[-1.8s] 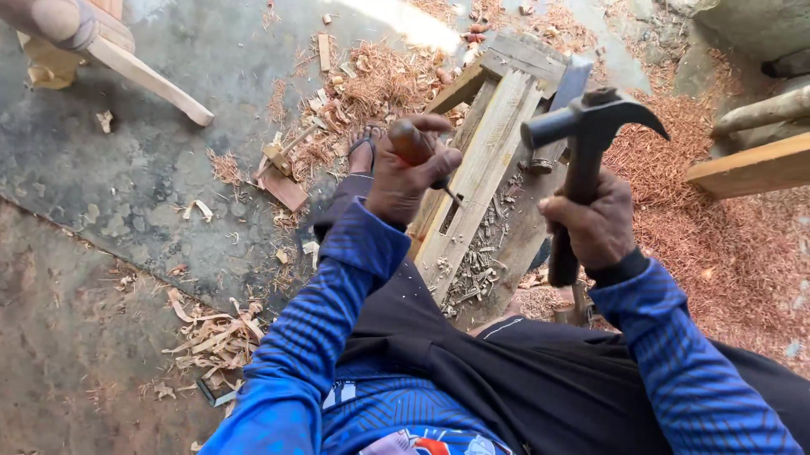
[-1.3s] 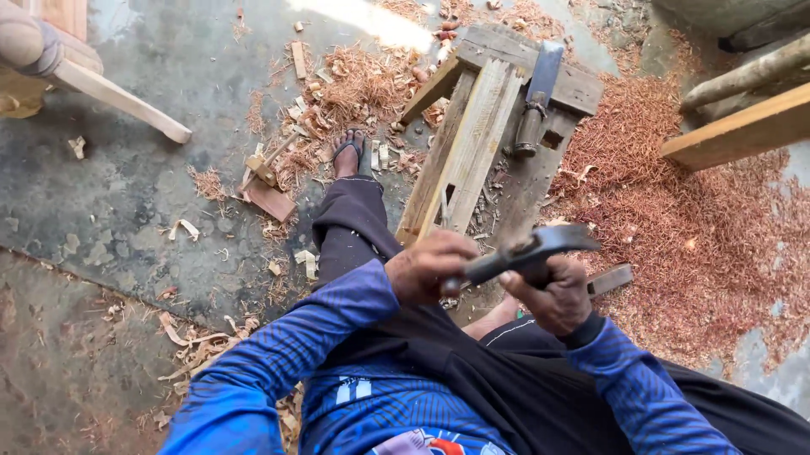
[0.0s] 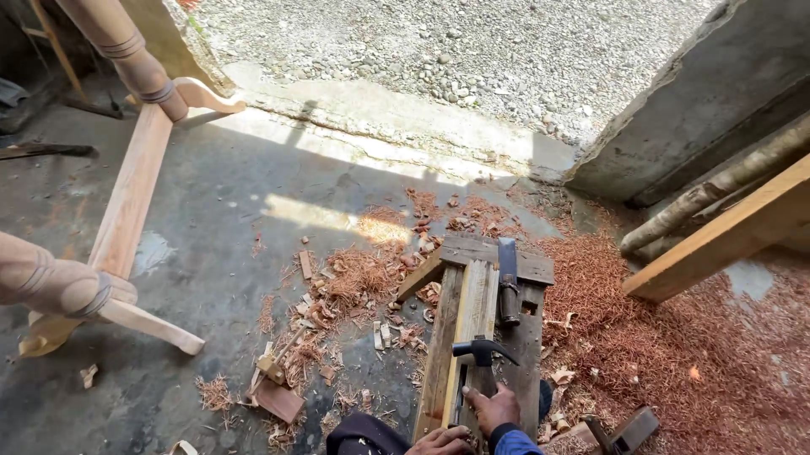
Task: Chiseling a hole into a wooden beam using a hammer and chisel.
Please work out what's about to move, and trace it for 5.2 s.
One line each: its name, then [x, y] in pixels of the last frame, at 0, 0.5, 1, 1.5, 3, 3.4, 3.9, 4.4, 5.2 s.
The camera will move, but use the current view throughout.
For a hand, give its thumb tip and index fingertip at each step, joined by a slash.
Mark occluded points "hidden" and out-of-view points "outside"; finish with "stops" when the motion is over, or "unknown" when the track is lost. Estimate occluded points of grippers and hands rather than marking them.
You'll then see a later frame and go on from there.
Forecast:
claw hammer with dark wooden handle: [485, 373] [483, 392] [476, 393] [580, 410] [683, 326] [650, 364] [593, 328] [650, 363] outside
narrow chisel with reddish-brown handle: [456, 420] outside outside outside [491, 451] outside outside outside outside
left hand: outside/[472, 452] outside outside outside outside outside outside outside [525, 340]/[537, 328]
right hand: [465, 390]/[490, 386] [466, 400]/[491, 407] [459, 407]/[487, 412] [550, 405]/[556, 419] [676, 321]/[673, 338] [652, 353]/[639, 372] [577, 332]/[574, 343] [631, 367]/[624, 379] outside/[785, 446]

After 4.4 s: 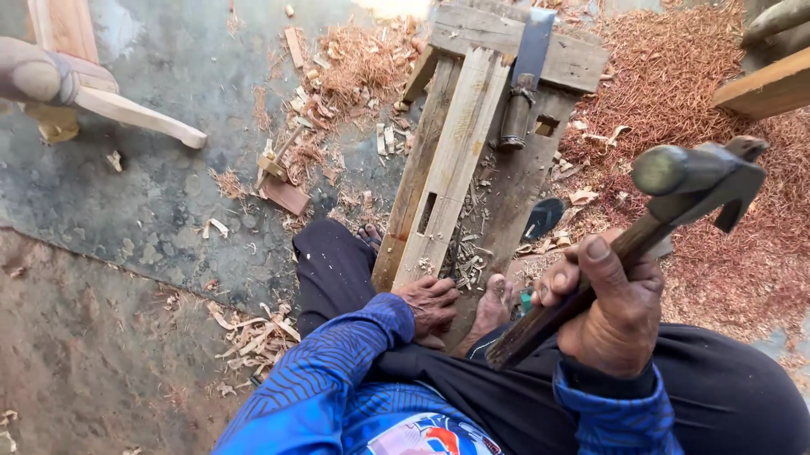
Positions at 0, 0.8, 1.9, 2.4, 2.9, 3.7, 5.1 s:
claw hammer with dark wooden handle: [633, 243] outside [501, 392] [513, 381] [519, 347] [555, 293] [477, 269]
narrow chisel with reddish-brown handle: [443, 282] [446, 299] stops
wide chisel with thick round handle: [525, 81] [525, 81] [384, 175] [434, 203] [442, 206] [424, 211] [426, 230]
left hand: [435, 348]/[446, 314] [527, 164]/[548, 150] [381, 140]/[357, 96] [471, 229]/[459, 194] [455, 225]/[456, 201] [440, 230]/[446, 211] [449, 245]/[459, 218]
right hand: [599, 244]/[585, 255] outside/[760, 386] [467, 394]/[473, 385] [475, 384]/[476, 377] [512, 387]/[492, 357] [463, 297]/[475, 301] [455, 305]/[475, 293]

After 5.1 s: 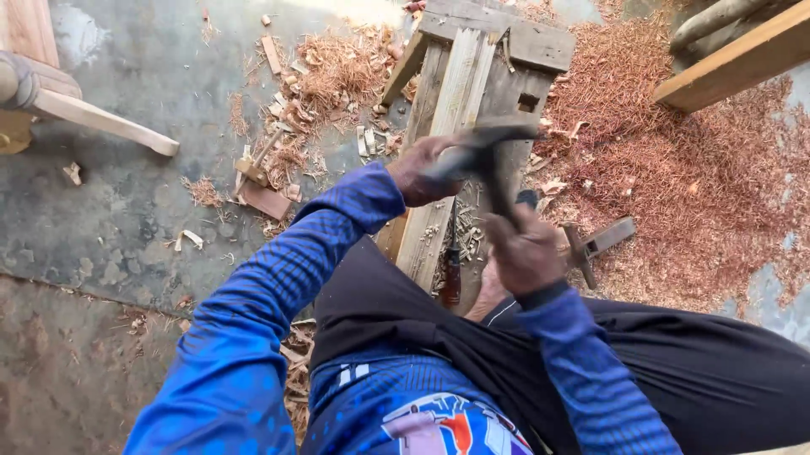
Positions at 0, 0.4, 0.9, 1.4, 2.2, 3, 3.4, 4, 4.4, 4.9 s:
claw hammer with dark wooden handle: [497, 192] [502, 199] [556, 207] [523, 213] [544, 189] [529, 201] [530, 166] [531, 168] [478, 182] [518, 148]
wide chisel with thick round handle: [440, 174] [453, 172] [467, 183] [453, 182] [451, 87] [415, 126] [418, 134] [426, 146] [406, 130] [421, 136]
left hand: [462, 187]/[470, 161] [475, 184]/[480, 162] [474, 199]/[481, 171] [464, 201]/[473, 168] [491, 111]/[473, 63] [451, 127]/[437, 116] [450, 136]/[434, 131] [460, 150]/[443, 137] [450, 145]/[431, 146] [454, 145]/[441, 137]
right hand: [484, 222]/[493, 224] [500, 226]/[493, 247] [552, 234]/[529, 241] [506, 225]/[501, 221] [543, 207]/[529, 231] [522, 223]/[519, 228] [520, 185]/[519, 190] [512, 191]/[518, 190] [451, 225]/[473, 225] [490, 175]/[513, 109]

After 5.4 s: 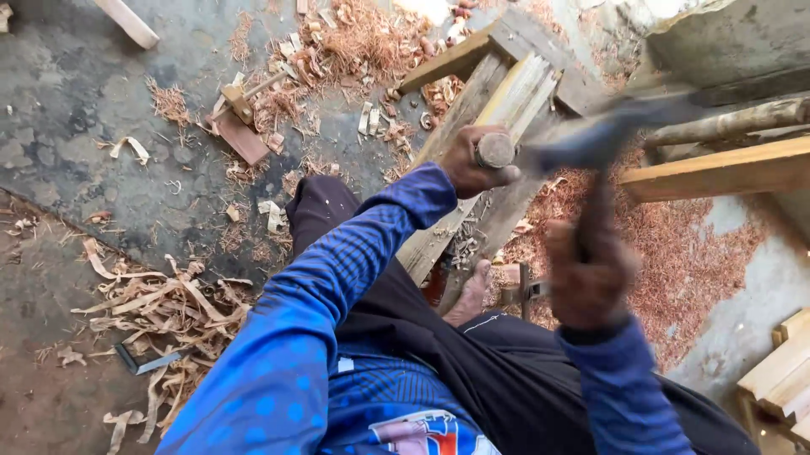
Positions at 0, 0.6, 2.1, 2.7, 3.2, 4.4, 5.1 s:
claw hammer with dark wooden handle: [595, 196] [598, 200] [731, 272] [568, 231] [584, 187] [606, 187] [517, 215]
wide chisel with thick round handle: [491, 155] [492, 148] [505, 173] [491, 158] [490, 154] [499, 173] [478, 187]
left hand: [524, 169]/[509, 149] [525, 171]/[507, 160] [525, 197]/[520, 178] [523, 183]/[511, 170] [529, 177]/[526, 152] [526, 187]/[518, 176] [518, 192]/[523, 171]
right hand: [558, 224]/[592, 178] [565, 242]/[615, 182] [683, 319]/[793, 210] [536, 265]/[583, 208] [554, 236]/[599, 179] [567, 237]/[622, 181] [508, 252]/[531, 206]

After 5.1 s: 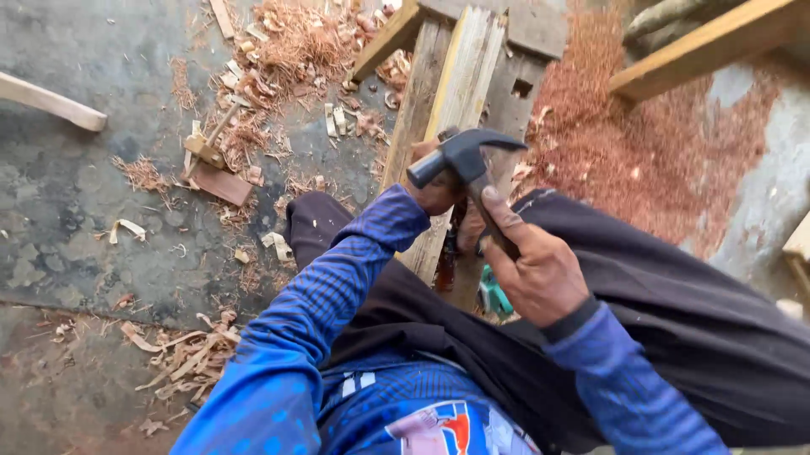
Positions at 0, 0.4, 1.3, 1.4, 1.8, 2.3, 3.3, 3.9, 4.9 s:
claw hammer with dark wooden handle: [485, 202] [569, 209] [486, 171] [491, 167] [486, 189] [625, 167] [527, 211] [659, 173] [555, 165]
wide chisel with thick round handle: [442, 177] [440, 146] [437, 150] [439, 142] [445, 167] [431, 159] [446, 145] [457, 162] [453, 158]
left hand: [484, 167]/[481, 144] [477, 153]/[461, 145] [473, 156]/[469, 130] [477, 151]/[468, 119] [476, 177]/[476, 149] [465, 168]/[454, 164] [480, 165]/[469, 150] [486, 166]/[471, 155] [484, 166]/[469, 157]
right hand: [489, 242]/[496, 189] [541, 255]/[580, 190] [494, 209]/[492, 152] [491, 228]/[490, 163] [487, 231]/[491, 173] [578, 227]/[645, 149] [511, 255]/[538, 190] [600, 210]/[680, 145] [532, 222]/[571, 152]

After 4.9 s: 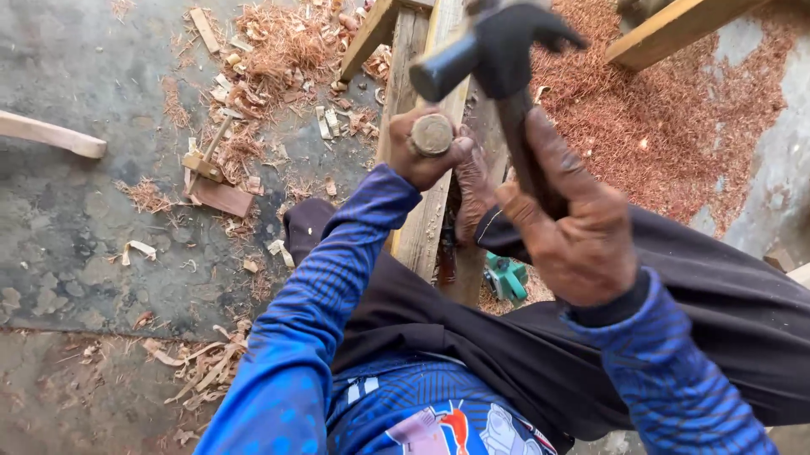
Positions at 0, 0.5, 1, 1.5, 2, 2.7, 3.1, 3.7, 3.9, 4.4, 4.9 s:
claw hammer with dark wooden handle: [523, 133] [483, 146] [470, 166] [495, 145] [503, 147] [495, 165] [752, 227] outside outside outside outside
wide chisel with thick round handle: [432, 139] [432, 142] [421, 149] [427, 148] [427, 177] [422, 157] [422, 148] [446, 121] [566, 136] [499, 125] [533, 102]
left hand: [465, 143]/[449, 137] [472, 154]/[461, 126] [419, 154]/[443, 163] [459, 156]/[448, 145] [461, 160]/[449, 152] [453, 161]/[450, 128] [452, 148]/[442, 145] [489, 86]/[473, 94] [601, 160]/[610, 132] [503, 182]/[511, 175] [486, 194]/[467, 130]
right hand: [506, 197]/[537, 116] [485, 192]/[487, 127] [469, 211]/[475, 147] [490, 205]/[503, 141] [497, 208]/[515, 124] [478, 219]/[490, 159] [750, 244]/[722, 224] outside outside outside outside

